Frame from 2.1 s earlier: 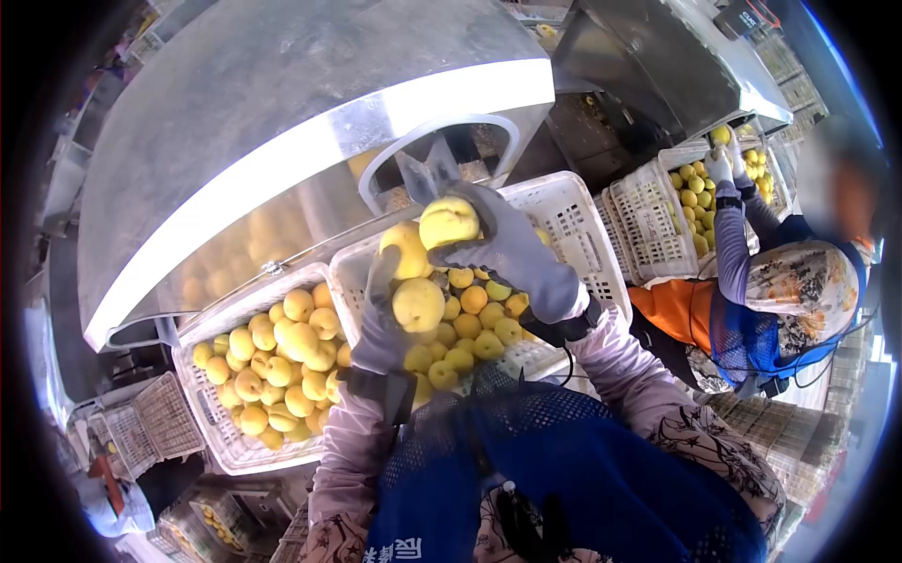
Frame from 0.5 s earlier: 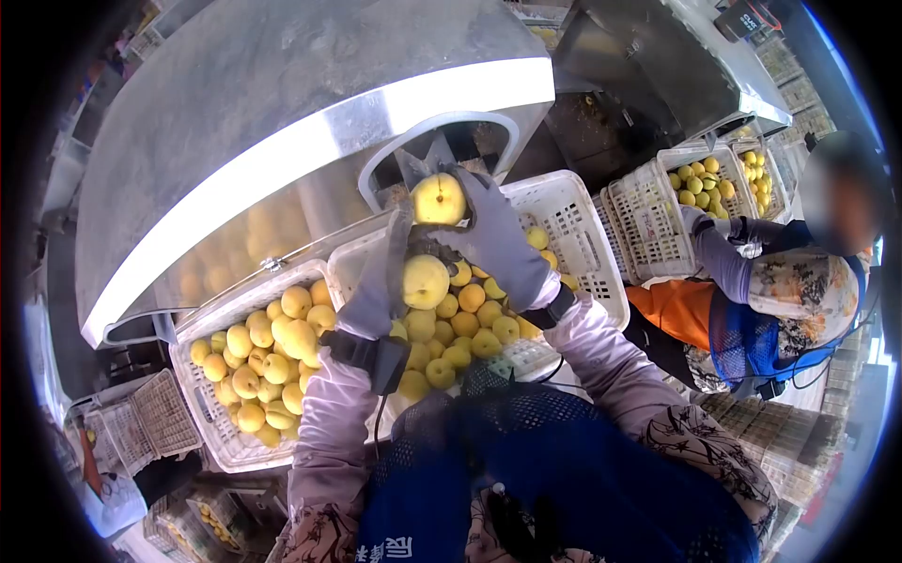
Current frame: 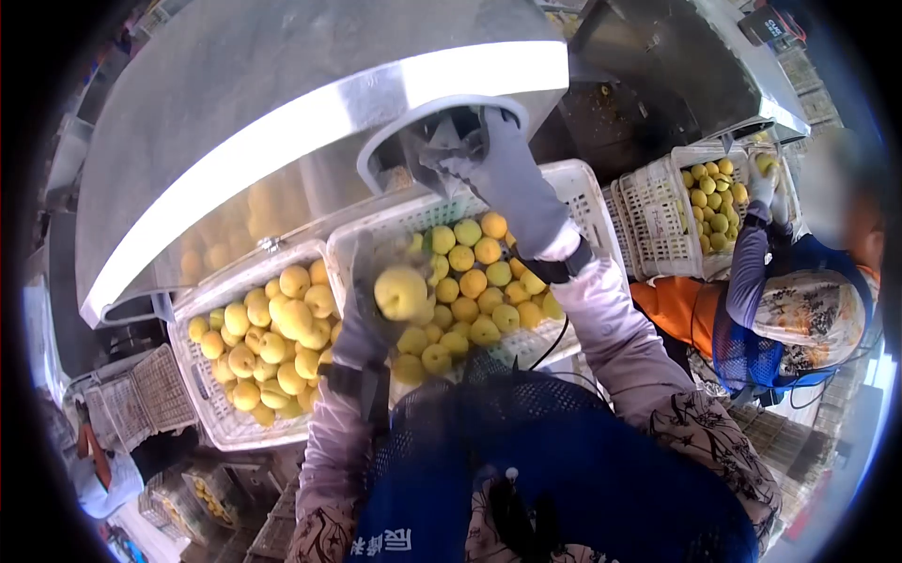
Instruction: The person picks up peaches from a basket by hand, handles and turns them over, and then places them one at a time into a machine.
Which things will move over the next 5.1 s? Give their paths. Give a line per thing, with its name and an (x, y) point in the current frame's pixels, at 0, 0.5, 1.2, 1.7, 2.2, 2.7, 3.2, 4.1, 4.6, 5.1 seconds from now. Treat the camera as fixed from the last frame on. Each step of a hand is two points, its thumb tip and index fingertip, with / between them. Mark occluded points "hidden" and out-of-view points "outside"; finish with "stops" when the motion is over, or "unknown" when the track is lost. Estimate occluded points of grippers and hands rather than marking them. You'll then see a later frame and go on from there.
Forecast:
yellow peach: (400, 293) (439, 240) (431, 125) hidden hidden hidden hidden hidden hidden hidden
yellow peach: hidden hidden hidden hidden hidden (516, 246) (470, 256) (443, 181) (423, 127) hidden
golden yellow peach: hidden hidden hidden hidden hidden (493, 257) (416, 247) (344, 242) (344, 296) (411, 255)
greenish yellow peach: hidden hidden hidden hidden hidden (477, 281) (412, 296) (366, 293) (361, 343) (395, 310)
left hand: (424, 293)/(369, 226) (438, 246)/(415, 187) (430, 276)/(405, 260) (488, 254)/(489, 214) (510, 235)/(500, 202) (487, 269)/(491, 246) (377, 238)/(429, 238) (376, 269)/(330, 225) (380, 327)/(324, 282) (397, 274)/(390, 220)
right hand: (430, 165)/(451, 118) (448, 272)/(439, 207) (407, 156)/(447, 109) (516, 237)/(520, 209) (518, 243)/(519, 234) (520, 252)/(514, 233) (493, 245)/(478, 263) (419, 223)/(454, 141) (400, 148)/(443, 116) (411, 287)/(410, 216)

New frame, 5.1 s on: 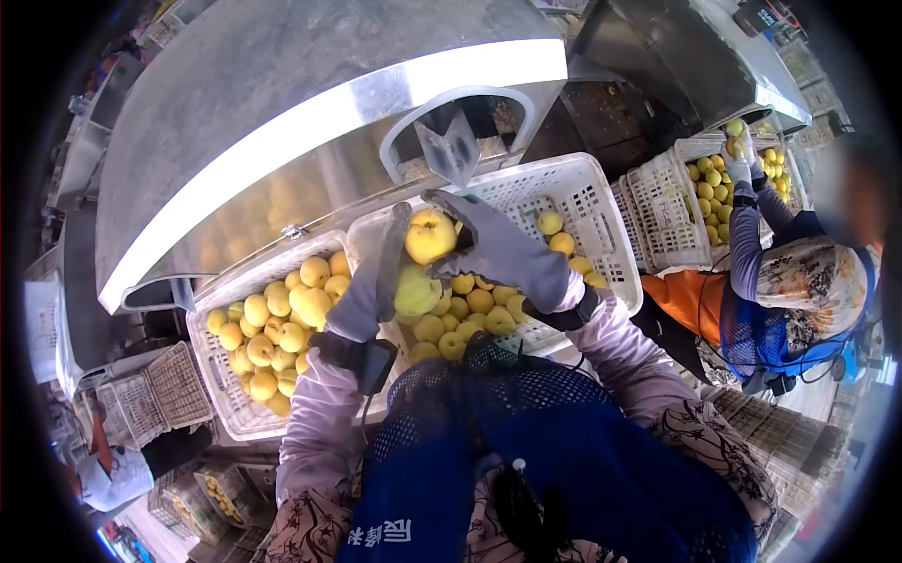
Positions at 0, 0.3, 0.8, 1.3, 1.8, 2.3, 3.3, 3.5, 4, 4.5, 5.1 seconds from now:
golden yellow peach: (430, 235) (459, 158) hidden hidden hidden hidden hidden hidden hidden hidden hidden
greenish yellow peach: (414, 290) (409, 268) (406, 247) (441, 211) (448, 141) hidden hidden hidden hidden hidden hidden
yellow peach: hidden hidden hidden hidden hidden (559, 228) (558, 207) (542, 225) (480, 193) (449, 242) (457, 154)
yellow peach: hidden hidden hidden hidden hidden hidden hidden (505, 219) (432, 238) (409, 240) (406, 243)
golden yellow peach: hidden hidden hidden hidden hidden hidden (492, 219) (473, 215) (389, 235) (373, 243) (366, 251)
left hand: (416, 256)/(409, 205) (411, 239)/(406, 204) (420, 253)/(410, 207) (424, 201)/(449, 189) (407, 228)/(435, 234) (474, 251)/(458, 214) (502, 216)/(499, 215) (448, 207)/(485, 198) (361, 230)/(410, 210) (406, 260)/(411, 222) (395, 268)/(388, 236)
right hand: (430, 261)/(429, 197) (442, 178)/(471, 133) (435, 186)/(449, 141) (442, 240)/(450, 179) (423, 160)/(462, 125) (537, 235)/(554, 204) (583, 207)/(557, 200) (549, 232)/(542, 207) (472, 217)/(482, 164) (459, 241)/(453, 191) (439, 171)/(474, 137)

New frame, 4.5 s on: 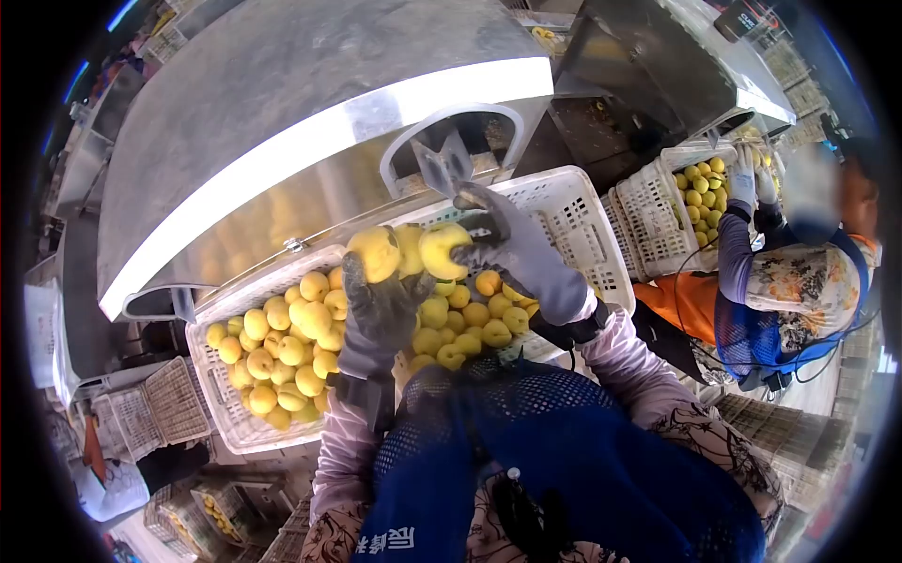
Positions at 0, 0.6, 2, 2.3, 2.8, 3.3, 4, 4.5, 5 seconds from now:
yellow peach: (445, 251) (452, 169) hidden hidden hidden hidden hidden hidden hidden
yellow peach: (407, 251) (404, 254) (451, 168) (437, 150) hidden hidden hidden hidden hidden
golden yellow peach: (374, 253) (365, 262) (380, 218) (381, 252) (436, 209) (448, 171) hidden hidden hidden
golden yellow peach: hidden hidden hidden hidden hidden hidden (526, 236) (519, 225) (540, 224)
left hand: (405, 269)/(409, 234) (394, 278)/(386, 248) (357, 202)/(397, 196) (364, 240)/(394, 232) (410, 207)/(426, 203) (413, 193)/(425, 196) (528, 286)/(516, 250) (524, 277)/(527, 256) (498, 242)/(500, 224)
right hand: (455, 249)/(449, 203) (435, 185)/(467, 153) (436, 195)/(463, 140) (417, 164)/(456, 123) (440, 233)/(442, 172) (437, 189)/(457, 137) (536, 273)/(542, 247) (520, 227)/(521, 213) (553, 225)/(548, 211)

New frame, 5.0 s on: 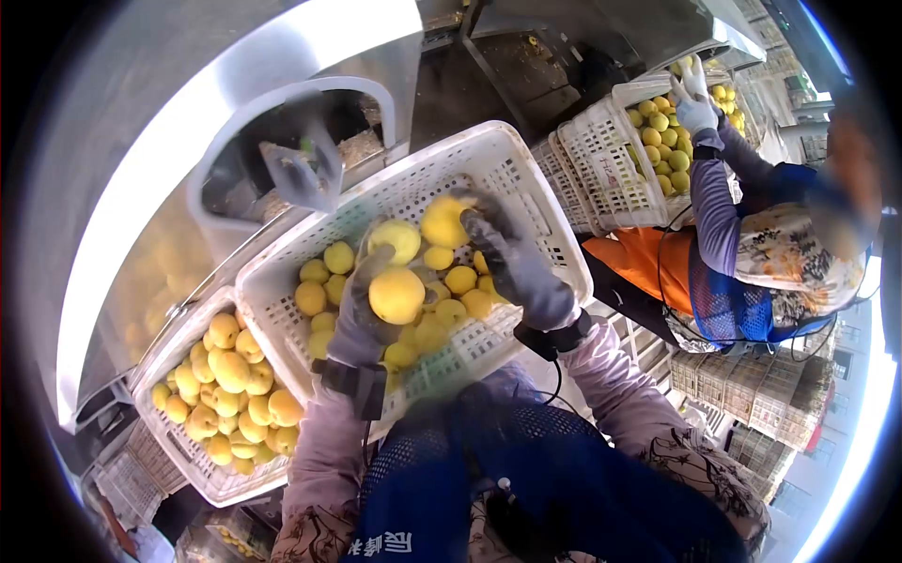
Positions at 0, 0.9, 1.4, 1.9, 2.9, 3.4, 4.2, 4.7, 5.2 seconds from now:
golden yellow peach: (448, 221) (289, 253) (282, 148) hidden hidden hidden hidden hidden hidden
greenish yellow peach: (395, 241) (243, 276) (271, 335) (281, 291) hidden hidden hidden hidden hidden
golden yellow peach: (396, 294) (272, 339) (294, 389) (296, 361) (304, 274) (304, 186) hidden hidden hidden
golden yellow peach: hidden hidden hidden hidden hidden hidden (446, 229) (418, 223) (325, 226)
golden yellow peach: hidden hidden hidden hidden hidden hidden (398, 233) (374, 238) (263, 291)
yellow peach: hidden hidden hidden hidden hidden hidden hidden (390, 291) (297, 361)
left hand: (396, 254)/(397, 227) (257, 304)/(240, 262) (283, 355)/(271, 322) (278, 296)/(294, 260) (296, 297)/(285, 251) (286, 287)/(275, 229) (405, 251)/(395, 216) (385, 245)/(368, 217) (272, 311)/(256, 260)
right hand: (466, 221)/(459, 198) (286, 278)/(285, 205) (261, 172)/(301, 118) (299, 322)/(265, 241) (326, 307)/(305, 227) (290, 231)/(313, 142) (450, 227)/(463, 191) (426, 213)/(420, 229) (310, 266)/(337, 182)

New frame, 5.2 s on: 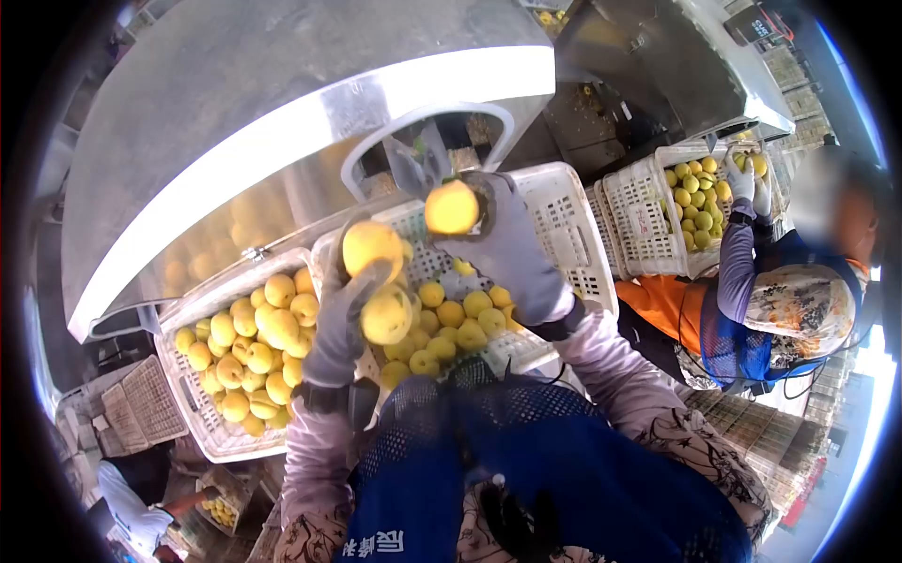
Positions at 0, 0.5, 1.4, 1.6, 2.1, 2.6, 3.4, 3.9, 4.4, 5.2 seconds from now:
golden yellow peach: (451, 208) (415, 127) hidden hidden hidden hidden hidden hidden hidden hidden
golden yellow peach: (372, 249) (363, 280) (422, 162) (423, 130) hidden hidden hidden hidden hidden hidden
yellow peach: (386, 315) (376, 343) (383, 325) (383, 319) (417, 239) (424, 170) hidden hidden hidden hidden
yellow peach: hidden hidden hidden hidden hidden (495, 237) (495, 237) (482, 237) (448, 222) hidden
yellow peach: hidden hidden hidden hidden hidden hidden (490, 250) (458, 268) (409, 265) (369, 287)
left hand: (381, 265)/(367, 224) (380, 316)/(367, 268) (393, 286)/(361, 242) (378, 277)/(366, 252) (436, 239)/(407, 195) (395, 268)/(379, 233) (494, 267)/(480, 232) (456, 276)/(465, 252) (435, 281)/(415, 215) (381, 289)/(361, 252)
right hand: (434, 235)/(465, 179) (393, 166)/(430, 113) (412, 182)/(433, 133) (400, 152)/(432, 121) (424, 270)/(422, 206) (425, 189)/(436, 134) (511, 250)/(515, 228) (495, 234)/(480, 221) (438, 253)/(452, 182) (402, 276)/(414, 192)

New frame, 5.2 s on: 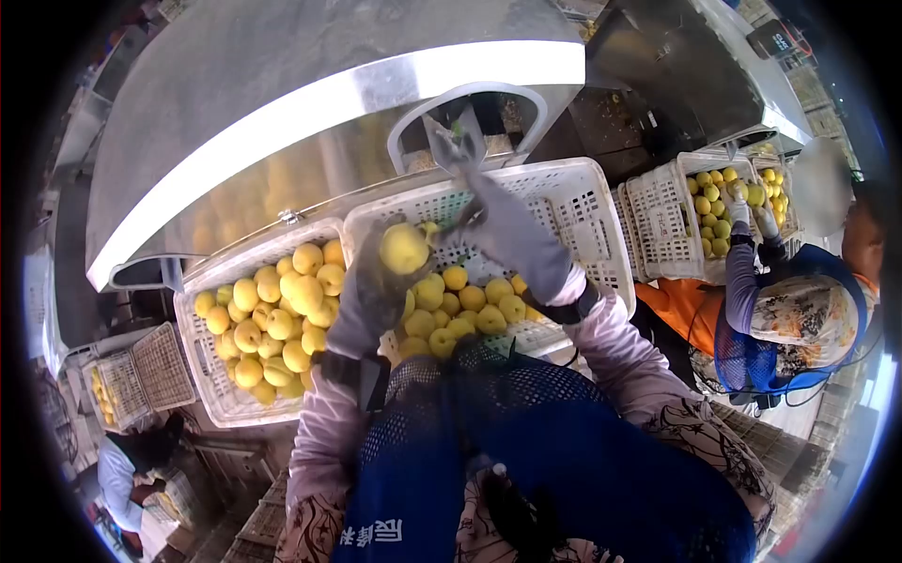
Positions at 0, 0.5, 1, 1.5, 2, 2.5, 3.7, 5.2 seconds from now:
yellow peach: (403, 248) (465, 182) (460, 143) hidden hidden hidden hidden hidden
golden yellow peach: hidden hidden hidden hidden (541, 272) (512, 246) (494, 225) hidden
yellow peach: hidden hidden hidden hidden hidden hidden (432, 292) (419, 311)
left hand: (415, 251)/(400, 214) (439, 178)/(447, 172) (434, 166)/(429, 152) (440, 247)/(431, 220) (449, 254)/(459, 233) (514, 277)/(505, 260) (454, 276)/(446, 242) (416, 243)/(426, 212)
right hand: (437, 237)/(452, 165) (453, 207)/(475, 146) (453, 161)/(474, 116) (523, 245)/(537, 214) (549, 275)/(553, 266) (506, 248)/(505, 240) (495, 249)/(519, 197) (457, 260)/(452, 185)

